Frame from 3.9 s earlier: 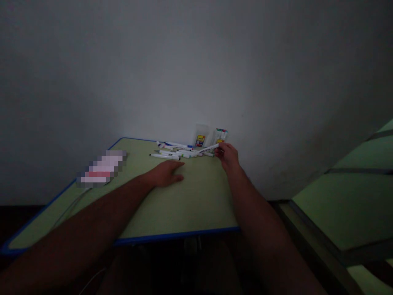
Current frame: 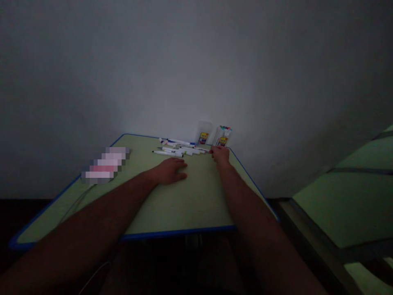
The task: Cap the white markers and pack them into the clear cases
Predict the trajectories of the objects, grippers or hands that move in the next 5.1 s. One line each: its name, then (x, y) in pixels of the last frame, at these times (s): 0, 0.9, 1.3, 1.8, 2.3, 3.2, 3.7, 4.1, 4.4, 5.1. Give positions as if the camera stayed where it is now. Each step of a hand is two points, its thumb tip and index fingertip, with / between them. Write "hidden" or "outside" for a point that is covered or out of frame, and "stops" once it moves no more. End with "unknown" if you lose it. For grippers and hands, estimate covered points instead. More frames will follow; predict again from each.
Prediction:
white marker with black ends: (168, 153) (168, 153) (168, 153) (168, 153) (178, 159) (192, 158) (197, 154) stops
white marker cap: hidden hidden hidden hidden hidden (179, 152) (179, 152) (182, 154) (178, 159) (178, 162)
left hand: (186, 176)/(187, 165) (183, 172)/(183, 165) (165, 153)/(164, 151) (164, 152)/(164, 147) (164, 150)/(163, 147) (166, 153)/(167, 151) (180, 161)/(180, 149) (180, 162)/(180, 151) (177, 161)/(178, 154) (175, 163)/(175, 162)
right hand: (212, 148)/(210, 150) (204, 152)/(203, 154) (190, 158)/(188, 154) (182, 163)/(178, 156) (185, 164)/(181, 157) (198, 162)/(195, 159) (201, 159)/(201, 157) stops

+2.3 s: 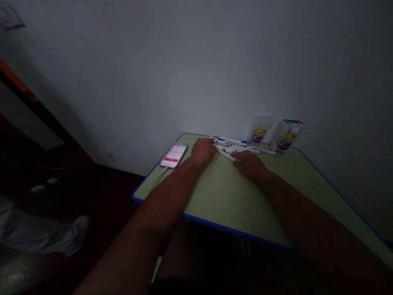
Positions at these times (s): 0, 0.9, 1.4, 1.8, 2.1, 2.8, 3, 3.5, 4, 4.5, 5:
white marker with black ends: (228, 156) (244, 156) (250, 152) (251, 153) (251, 153) (251, 154) (251, 154) (251, 153) (251, 153) (251, 156) (251, 158)
white marker cap: hidden (231, 148) (231, 148) (234, 151) (230, 156) (230, 158) (229, 156) (230, 152) stops
left hand: (215, 147)/(214, 143) (217, 149)/(218, 147) (231, 158)/(230, 147) (231, 159)/(231, 148) (227, 158)/(228, 151) (226, 160)/(226, 159) (227, 158)/(225, 157) (228, 154)/(226, 153) stops
right hand: (235, 162)/(231, 155) (251, 161)/(247, 158) (255, 158)/(254, 156) (255, 159)/(254, 156) (256, 159)/(255, 156) (255, 159)/(254, 156) (251, 158)/(252, 155) (250, 155)/(251, 152) (250, 154)/(247, 150) (250, 155)/(247, 152) (249, 153)/(249, 153)

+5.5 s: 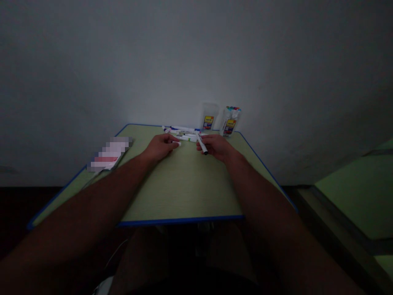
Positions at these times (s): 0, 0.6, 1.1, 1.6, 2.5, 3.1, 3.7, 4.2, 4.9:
white marker with black ends: (202, 144) (201, 142) (201, 142) (201, 142) (202, 146) (198, 148) stops
right hand: (200, 142)/(199, 139) (201, 142)/(199, 139) (201, 142)/(199, 139) (201, 142)/(199, 138) (200, 145)/(197, 141) (199, 147)/(197, 147) (198, 148)/(195, 148) stops

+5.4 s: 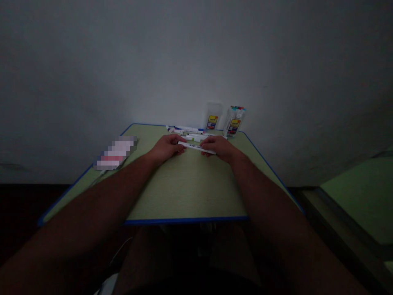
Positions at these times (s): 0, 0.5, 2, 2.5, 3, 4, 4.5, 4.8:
white marker with black ends: (198, 148) (191, 141) (193, 141) (194, 141) (193, 141) (192, 139) (190, 142) (191, 142)
right hand: (199, 148)/(201, 147) (199, 150)/(199, 139) (203, 146)/(200, 141) (203, 145)/(200, 139) (203, 146)/(204, 139) (207, 138)/(207, 134) (205, 141)/(206, 138) (204, 142)/(206, 139)

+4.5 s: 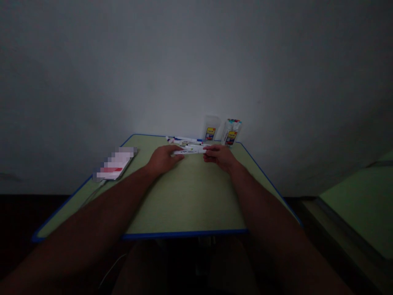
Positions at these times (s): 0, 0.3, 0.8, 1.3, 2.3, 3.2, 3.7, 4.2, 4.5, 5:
white marker with black ends: (189, 152) (190, 153) (192, 152) (191, 151) (197, 149) (221, 138) (250, 113) (246, 114) (238, 122) (230, 133)
white marker cap: (176, 152) (178, 154) (180, 153) (178, 152) (183, 152) (210, 143) (239, 119) (237, 123) hidden hidden
left hand: (182, 156)/(183, 150) (183, 155)/(184, 150) (183, 154)/(184, 151) (182, 155)/(182, 151) (182, 157)/(182, 154) (187, 162)/(186, 159) stops
right hand: (204, 152)/(205, 149) (203, 153)/(205, 150) (203, 150)/(205, 148) (204, 151)/(205, 148) (211, 146)/(212, 143) (236, 129)/(238, 128) (268, 100)/(272, 98) (258, 99)/(259, 96) (246, 108)/(247, 106) (236, 122)/(236, 121)

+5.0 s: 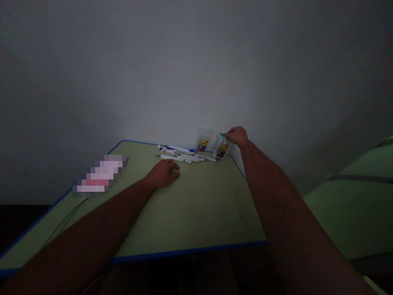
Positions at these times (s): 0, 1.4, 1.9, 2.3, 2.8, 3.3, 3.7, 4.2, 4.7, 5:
left hand: (179, 173)/(179, 170) (179, 173)/(179, 169) (175, 172)/(174, 169) (160, 164)/(161, 162) (152, 165)/(154, 159) (155, 163)/(156, 159) (155, 163)/(157, 160) (158, 162)/(158, 159) (178, 169)/(178, 163) (182, 167)/(185, 161)
right hand: (226, 136)/(227, 135) (207, 150)/(206, 154) (199, 163)/(196, 161) (214, 160)/(211, 157) (222, 160)/(219, 156) (211, 162)/(208, 155) (211, 163)/(209, 159) (214, 165)/(214, 163) (204, 166)/(202, 165) (203, 167)/(201, 166)

